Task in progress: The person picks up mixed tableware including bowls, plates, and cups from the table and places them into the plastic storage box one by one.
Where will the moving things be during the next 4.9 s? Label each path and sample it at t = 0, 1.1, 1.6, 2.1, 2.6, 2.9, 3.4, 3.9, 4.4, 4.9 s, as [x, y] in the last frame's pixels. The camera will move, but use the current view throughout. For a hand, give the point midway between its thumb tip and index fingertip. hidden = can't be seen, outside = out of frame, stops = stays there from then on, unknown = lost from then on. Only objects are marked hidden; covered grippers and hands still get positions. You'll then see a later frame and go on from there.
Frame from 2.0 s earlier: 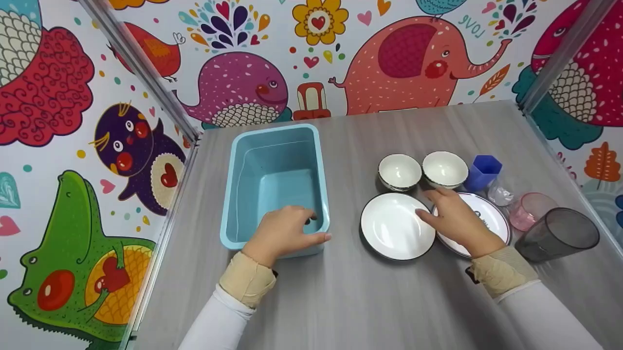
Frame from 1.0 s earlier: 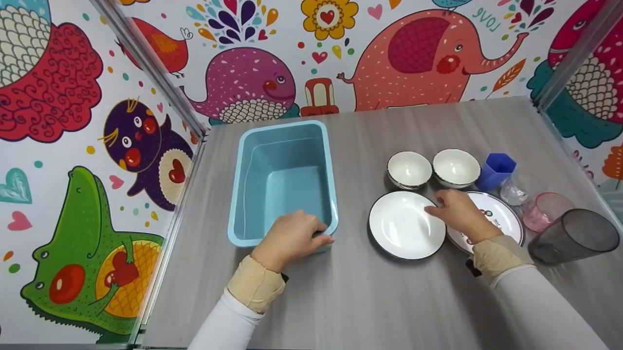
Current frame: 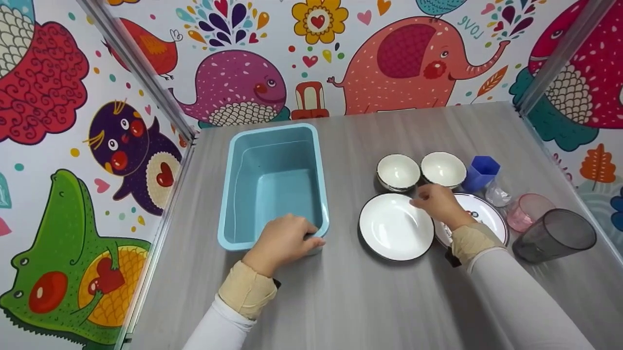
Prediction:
plain white plate with dark rim: [396, 227] [396, 227] [395, 229] [396, 229] [396, 229] [397, 230] [397, 230] [395, 222] [395, 214] [394, 210]

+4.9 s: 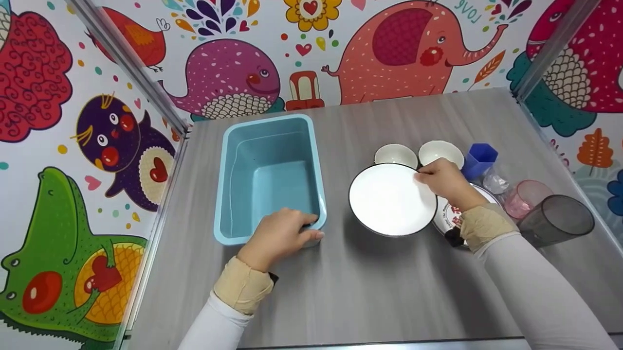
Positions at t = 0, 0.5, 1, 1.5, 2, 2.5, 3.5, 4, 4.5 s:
plain white plate with dark rim: [392, 200] [390, 197] [386, 194] [381, 191] [369, 190] [361, 190] [350, 194] [337, 193] [319, 191]
left hand: [314, 241] [321, 220] [314, 200] [318, 191] [324, 186] [325, 192] [313, 192] [300, 189] [285, 184]
right hand: [415, 181] [415, 179] [413, 177] [410, 174] [398, 171] [392, 170] [382, 178] [370, 180] [353, 182]

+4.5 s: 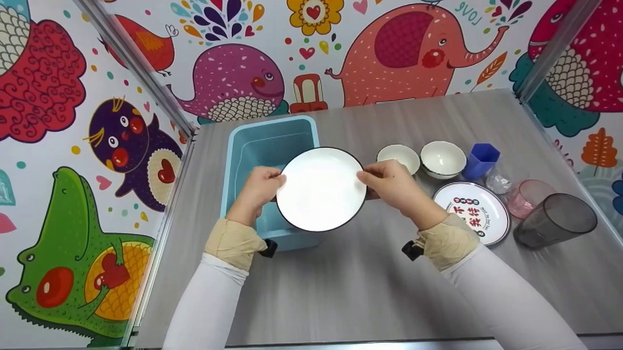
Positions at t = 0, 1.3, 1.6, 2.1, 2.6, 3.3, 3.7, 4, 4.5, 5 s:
plain white plate with dark rim: [321, 190] [289, 178] [285, 177] [280, 180] [279, 188] [284, 197] [287, 200] [288, 204] stops
left hand: [288, 183] [260, 159] [259, 151] [259, 150] [263, 156] [269, 169] [274, 173] [277, 179] [279, 182] [278, 184]
right hand: [355, 181] [329, 207] [322, 217] [319, 223] stops

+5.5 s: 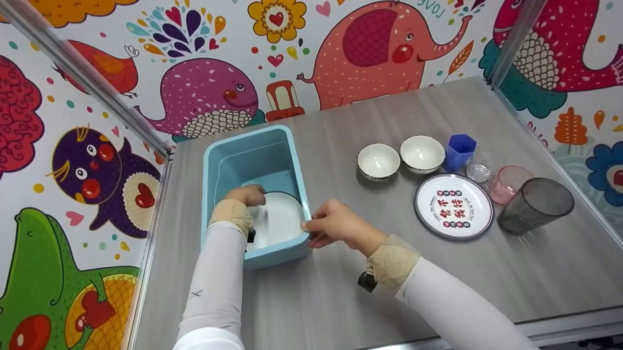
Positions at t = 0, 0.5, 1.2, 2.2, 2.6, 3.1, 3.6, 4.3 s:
plain white plate with dark rim: [274, 222] [277, 224] [268, 239] stops
left hand: [264, 202] [265, 205] [266, 194] [286, 192] [289, 194] [295, 201] [306, 214] [310, 238]
right hand: [302, 236] [302, 235] [308, 230] [325, 226] [342, 219] [370, 210] [394, 204] [437, 198]

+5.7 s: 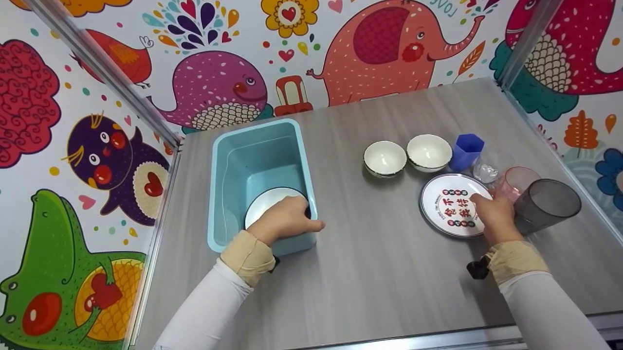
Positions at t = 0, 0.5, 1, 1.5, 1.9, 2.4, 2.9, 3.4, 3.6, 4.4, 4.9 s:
white plate with red Chinese characters: [458, 206] [458, 205] [449, 203] [447, 204] [447, 204] [447, 205] [446, 207] [440, 203] [439, 200] [423, 194] [411, 195]
left hand: [315, 229] [313, 229] [314, 229] [312, 229] [313, 229] [313, 229] [313, 229] [313, 229] [313, 229] [316, 218] [313, 202]
right hand: [482, 198] [482, 198] [484, 199] [482, 208] [481, 209] [482, 212] [483, 212] [479, 205] [476, 201] [458, 188] [446, 185]

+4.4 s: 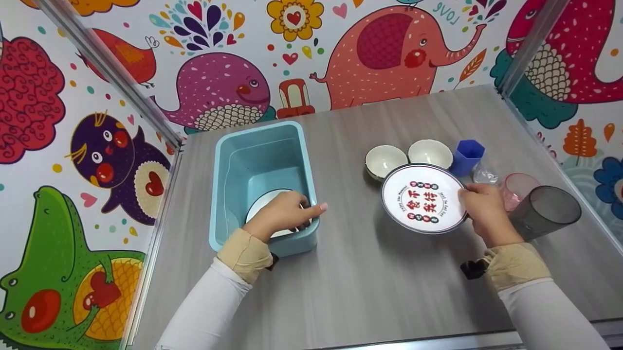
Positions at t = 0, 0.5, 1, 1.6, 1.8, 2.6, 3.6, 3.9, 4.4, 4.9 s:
white plate with red Chinese characters: [424, 198] [412, 199] [395, 198] [381, 202] [378, 201] [369, 200] [335, 185] [320, 180] [296, 179] [280, 182]
left hand: [318, 220] [315, 203] [324, 193] [346, 198] [347, 198] [336, 195] [304, 175] [289, 167] [268, 159] [257, 154]
right hand: [459, 193] [446, 190] [429, 187] [414, 186] [412, 185] [404, 184] [371, 195] [353, 208] [328, 223] [315, 222]

